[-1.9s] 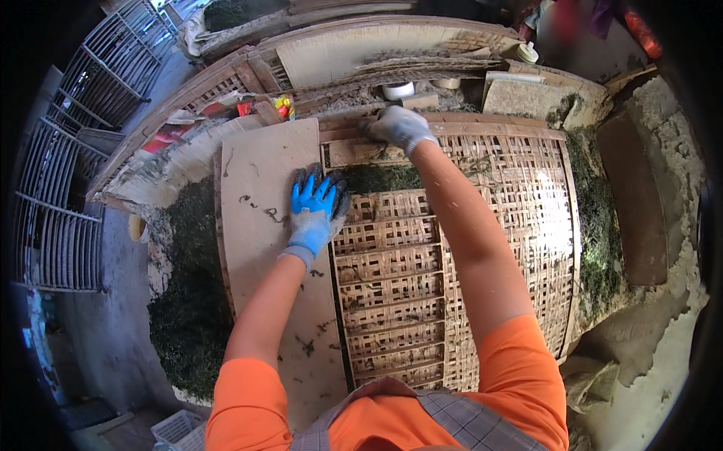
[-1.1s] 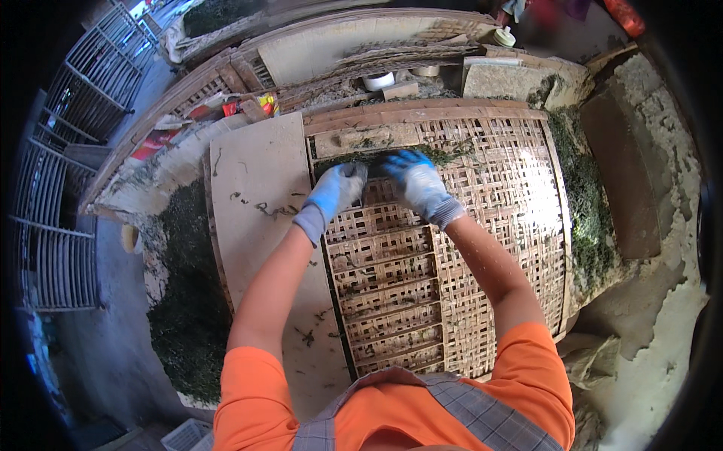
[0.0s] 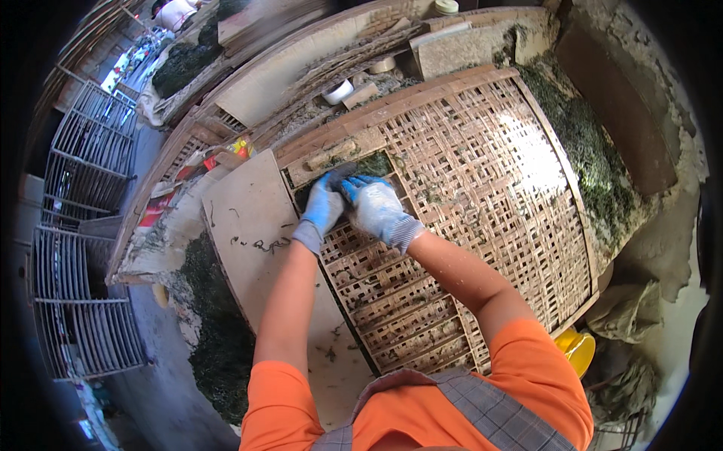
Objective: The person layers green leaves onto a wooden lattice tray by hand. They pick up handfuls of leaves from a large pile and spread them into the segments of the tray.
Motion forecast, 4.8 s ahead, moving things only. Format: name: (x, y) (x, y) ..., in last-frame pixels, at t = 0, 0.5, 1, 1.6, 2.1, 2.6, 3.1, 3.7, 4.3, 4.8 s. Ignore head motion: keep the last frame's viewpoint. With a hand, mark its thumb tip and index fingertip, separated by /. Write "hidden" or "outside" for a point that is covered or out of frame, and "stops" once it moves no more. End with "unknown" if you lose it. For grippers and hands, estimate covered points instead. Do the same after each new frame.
small flat wooden block: (336, 154) (336, 154) (336, 154) (336, 154) (328, 159) (337, 180) (330, 196) stops
large loose bunch of green leaves: (220, 350) (220, 350) (220, 350) (220, 350) (220, 350) (220, 350) (220, 350) (214, 441) (196, 436) (188, 423)
left hand: (342, 186)/(347, 161) (316, 200)/(307, 178) (287, 208)/(280, 194) (312, 195)/(298, 178) (310, 195)/(280, 178) (279, 230)/(268, 223) (333, 373)/(336, 365) (285, 426)/(280, 417) (188, 429)/(171, 400) (191, 402)/(190, 386)
right hand: (345, 206)/(340, 184) (401, 148)/(407, 147) (364, 166)/(363, 158) (359, 172)/(354, 164) (337, 152)/(334, 140) (351, 173)/(340, 168) (318, 258)/(314, 237) (251, 399)/(225, 387) (161, 376)/(158, 379) (191, 366)/(179, 361)

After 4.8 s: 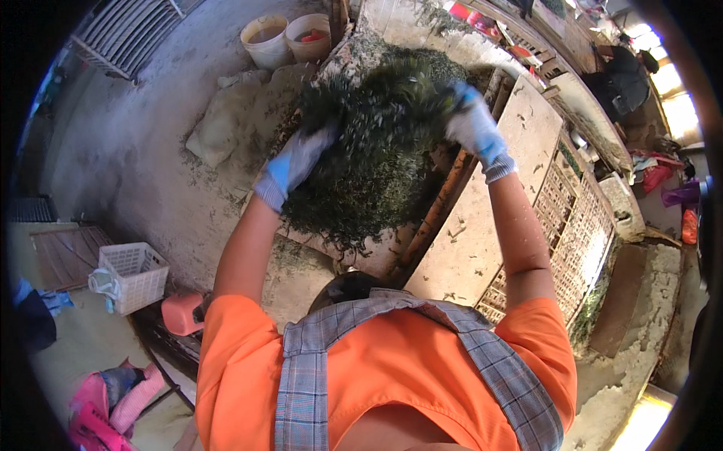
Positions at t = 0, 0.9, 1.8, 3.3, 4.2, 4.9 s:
large loose bunch of green leaves: (373, 141) (335, 179) (364, 112) (348, 139) (381, 149) (365, 157)
left hand: (319, 123)/(327, 110) (312, 132)/(301, 131) (346, 112)/(348, 85) (302, 137)/(314, 134) (358, 139)/(360, 117) (346, 95)/(372, 104)
right hand: (438, 113)/(430, 93) (338, 112)/(349, 109) (431, 74)/(412, 60) (396, 133)/(379, 125) (433, 121)/(437, 103) (357, 113)/(368, 109)

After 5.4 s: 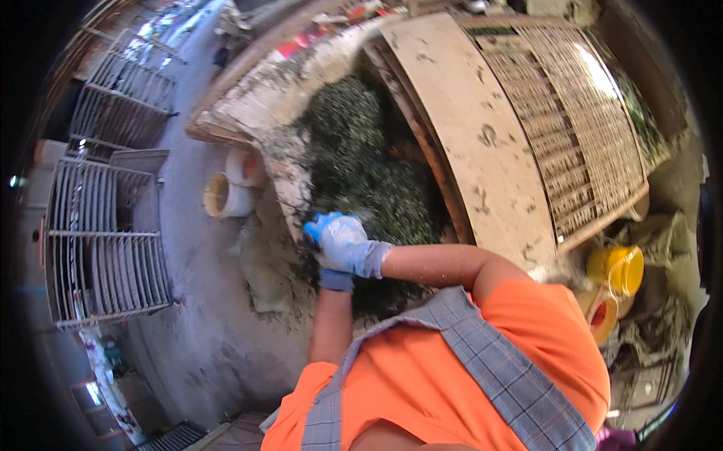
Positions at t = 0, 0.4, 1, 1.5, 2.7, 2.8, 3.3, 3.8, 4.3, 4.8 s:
large loose bunch of green leaves: (361, 220) (356, 207) (353, 230) (366, 228) (378, 220) (379, 231) (355, 233) (368, 227) (366, 231) (365, 224)
left hand: (309, 223)/(321, 215) (314, 203)/(329, 184) (354, 199)/(371, 185) (374, 184)/(392, 174) (329, 219)/(338, 196) (350, 246)/(330, 215) (312, 225)/(320, 216) (355, 253)/(332, 226) (350, 241)/(352, 236) (336, 219)/(351, 209)
right hand: (318, 239)/(317, 224) (333, 211)/(339, 189) (363, 202)/(367, 185) (385, 161)/(386, 160) (416, 169)/(414, 151) (407, 213)/(396, 183) (349, 203)/(345, 194) (389, 170)/(385, 157) (380, 227)/(387, 194) (348, 231)/(353, 215)

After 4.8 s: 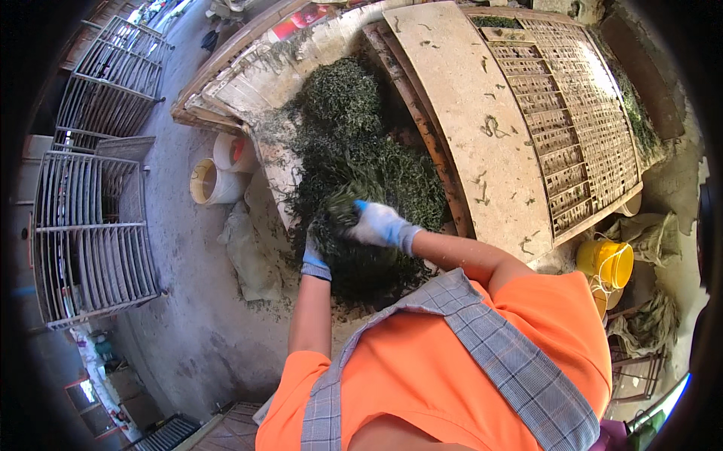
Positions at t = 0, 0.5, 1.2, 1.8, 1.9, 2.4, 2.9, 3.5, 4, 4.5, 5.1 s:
large loose bunch of green leaves: (361, 214) (349, 217) (345, 223) (351, 212) (361, 220) (365, 215) (345, 192) (353, 222) (361, 231) (354, 237) (338, 224)
left hand: (330, 209)/(346, 198) (303, 214)/(311, 198) (293, 207)/(299, 190) (300, 241)/(293, 231) (321, 249)/(312, 241) (346, 243)/(341, 231) (290, 233)/(303, 213) (318, 258)/(322, 244) (334, 243)/(337, 234) (326, 268)/(327, 252) (306, 255)/(311, 240)
right hand: (345, 223)/(349, 205) (364, 160)/(354, 149) (315, 225)/(310, 202) (397, 172)/(384, 153) (425, 172)/(417, 157) (375, 188)/(368, 167) (371, 158)/(352, 149) (343, 118)/(325, 123) (381, 199)/(363, 173) (334, 163)/(325, 168) (310, 159)/(283, 147)

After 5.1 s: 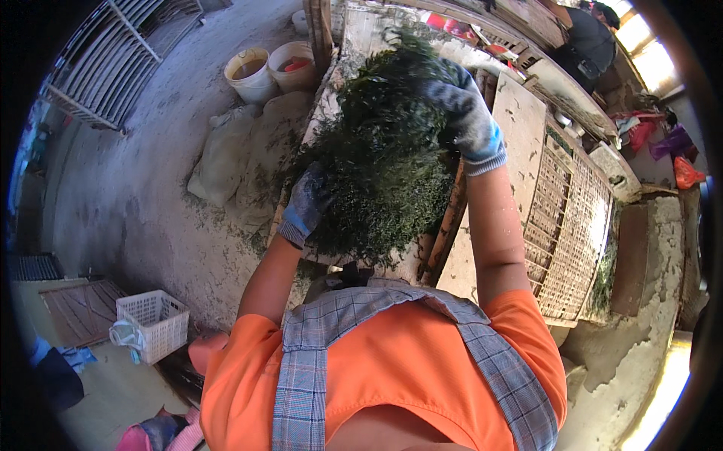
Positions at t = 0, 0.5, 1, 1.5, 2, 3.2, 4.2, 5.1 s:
large loose bunch of green leaves: (378, 158) (368, 183) (377, 171) (379, 177) (372, 180) (392, 181) (375, 190) (366, 177)
left hand: (314, 168)/(322, 163) (326, 189)/(330, 185) (328, 142)/(343, 135) (347, 137)/(358, 129) (341, 140)/(348, 135) (345, 145)/(364, 147) (385, 139)/(384, 153) (334, 217)/(329, 180)
right hand: (432, 94)/(422, 71) (403, 165)/(410, 142) (359, 149)/(368, 122) (382, 109)/(378, 110) (402, 111)/(402, 115) (366, 151)/(374, 149) (415, 188)/(421, 178) (404, 221)/(406, 198)

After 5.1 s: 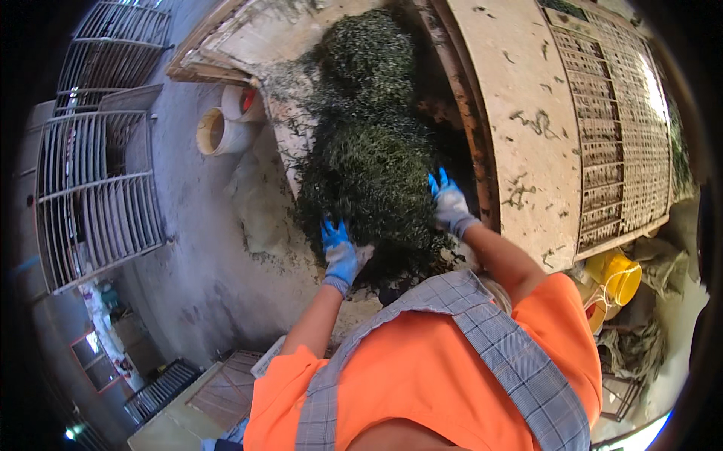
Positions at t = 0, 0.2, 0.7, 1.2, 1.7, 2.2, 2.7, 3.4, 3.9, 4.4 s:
large loose bunch of green leaves: (373, 186) (368, 194) (350, 190) (364, 211) (352, 223) (320, 255) (355, 196) (362, 221) (343, 221) (363, 202)
left hand: (367, 247)/(340, 217) (329, 193)/(323, 180) (304, 229)/(297, 209) (377, 266)/(361, 250) (340, 276)/(344, 266) (317, 256)/(311, 246) (349, 201)/(340, 189) (363, 222)/(344, 207) (360, 228)/(344, 217) (364, 227)/(343, 220)
right hand: (440, 202)/(429, 175) (415, 176)/(408, 155) (393, 158)/(373, 119) (359, 172)/(330, 138) (307, 146)/(291, 125) (172, 69)/(170, 43) outside (301, 214)/(304, 194) (287, 192)/(277, 188) (377, 195)/(346, 172)

